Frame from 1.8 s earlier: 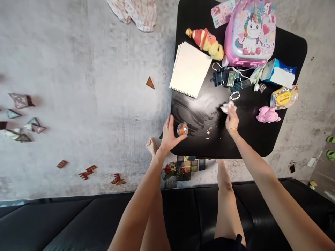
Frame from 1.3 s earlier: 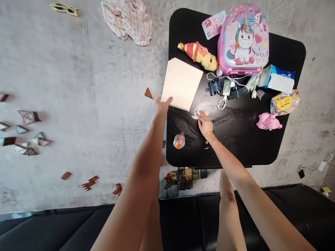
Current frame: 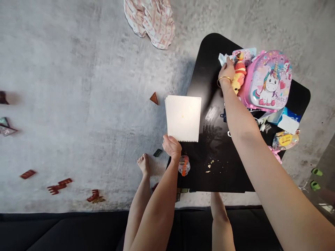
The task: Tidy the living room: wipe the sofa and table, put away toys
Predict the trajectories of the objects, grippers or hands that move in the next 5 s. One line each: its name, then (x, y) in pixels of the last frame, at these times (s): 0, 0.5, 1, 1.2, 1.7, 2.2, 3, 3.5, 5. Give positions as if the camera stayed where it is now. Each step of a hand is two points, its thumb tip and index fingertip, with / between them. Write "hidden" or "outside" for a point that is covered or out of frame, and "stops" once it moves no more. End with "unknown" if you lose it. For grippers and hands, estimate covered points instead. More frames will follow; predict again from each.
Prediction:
white wet wipe: (225, 59) (211, 112) (213, 80) (218, 60) (213, 116) (214, 141) (212, 162) (225, 170) (216, 158)
white spiral notebook: (183, 119) (184, 118) (183, 117) (185, 117) (183, 116) (202, 108) (205, 112) stops
clear spray bottle with orange nozzle: (184, 165) (184, 165) (184, 165) (184, 165) (184, 165) (184, 165) (190, 159) (219, 142) (226, 145)
yellow plush toy with red hat: (239, 75) (235, 82) stops
left hand: (170, 136)/(172, 135) (170, 136)/(171, 134) (169, 136)/(170, 134) (170, 136)/(170, 134) (170, 136)/(170, 134) (187, 124)/(179, 123) (198, 165)/(194, 154) (222, 148)/(219, 136) (205, 181)/(195, 168)
right hand: (223, 60)/(225, 54) (206, 115)/(208, 106) (207, 80)/(213, 70) (212, 66)/(219, 59) (208, 123)/(206, 113) (216, 150)/(210, 141) (210, 169)/(206, 159) (222, 177)/(218, 166) (217, 167)/(213, 159)

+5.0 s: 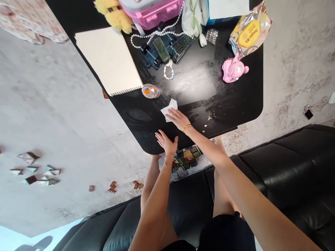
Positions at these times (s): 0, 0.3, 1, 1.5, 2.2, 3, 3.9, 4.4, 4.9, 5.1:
white wet wipe: (170, 110) (201, 107) (220, 102) (218, 95) (239, 102) (237, 96) (207, 83) (175, 102) (142, 134) (162, 134)
small food crumbs: (209, 119) (215, 114) (235, 97) (233, 98) (242, 93) hidden (240, 97) stops
left hand: (177, 137)/(160, 130) (195, 140)/(173, 130) (197, 135)/(173, 128) (195, 129)/(173, 128) (225, 114)/(213, 114) (230, 109)/(219, 112) (233, 112)/(222, 114) (231, 114)/(221, 116) (229, 114)/(221, 119) (230, 114)/(221, 120)
right hand: (176, 118)/(168, 113) (200, 120)/(193, 115) (225, 106)/(214, 105) (219, 102)/(211, 96) (246, 101)/(235, 102) (239, 91)/(232, 96) (209, 90)/(202, 79) (180, 107)/(169, 97) (151, 133)/(140, 132) (165, 133)/(155, 134)

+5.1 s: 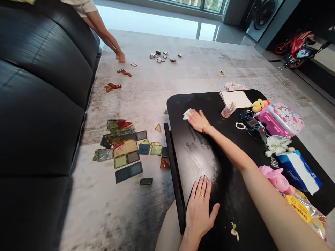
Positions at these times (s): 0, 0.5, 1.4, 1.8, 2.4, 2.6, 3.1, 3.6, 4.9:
white wet wipe: (187, 114) (177, 97) (204, 128) (176, 135) (208, 144) (224, 157) (229, 211) (239, 213) outside
left hand: (217, 203)/(211, 180) (216, 203)/(210, 178) (221, 206)/(210, 182) (219, 206)/(207, 184) (222, 205)/(211, 181) (223, 204)/(211, 180) (227, 207)/(214, 180) outside outside
right hand: (190, 116)/(189, 109) (178, 101)/(177, 96) (204, 133)/(205, 125) (183, 145)/(174, 137) (213, 155)/(208, 144) (227, 164)/(223, 152) (235, 220)/(223, 211) (246, 225)/(233, 214) outside

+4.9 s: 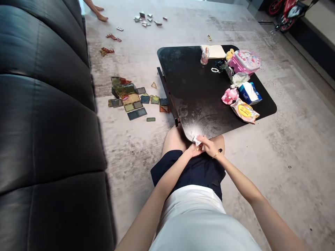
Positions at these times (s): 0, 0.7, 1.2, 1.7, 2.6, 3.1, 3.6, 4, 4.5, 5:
white wet wipe: (197, 140) (205, 147) (267, 182) (231, 198) (209, 181) (204, 189) (216, 197) (226, 203) (228, 197) (231, 183)
small food crumbs: hidden hidden hidden hidden (201, 178) (192, 175) (198, 184) hidden hidden hidden
right hand: (205, 140)/(197, 134) (208, 150)/(203, 140) (276, 184)/(270, 180) (229, 193)/(230, 192) (207, 176)/(205, 175) (201, 186)/(201, 184) (202, 186)/(200, 185) (225, 199)/(225, 197) (228, 196)/(227, 194) (231, 182)/(229, 180)

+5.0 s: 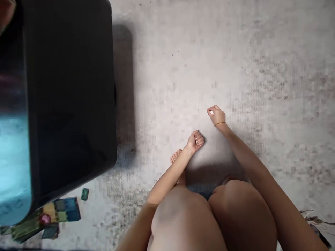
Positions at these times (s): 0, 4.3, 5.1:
white wet wipe: (211, 112) (129, 159) (174, 51)
left hand: (199, 131)/(194, 138) (135, 154)/(133, 155) (169, 72)/(165, 80)
right hand: (209, 111)/(207, 112) (128, 166)/(125, 166) (167, 52)/(169, 52)

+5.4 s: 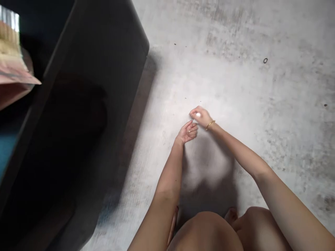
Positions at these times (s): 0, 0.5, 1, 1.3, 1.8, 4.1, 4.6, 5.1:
white wet wipe: (198, 115) (248, 145) (288, 168) (319, 195) outside (261, 65) (260, 62) (234, 26)

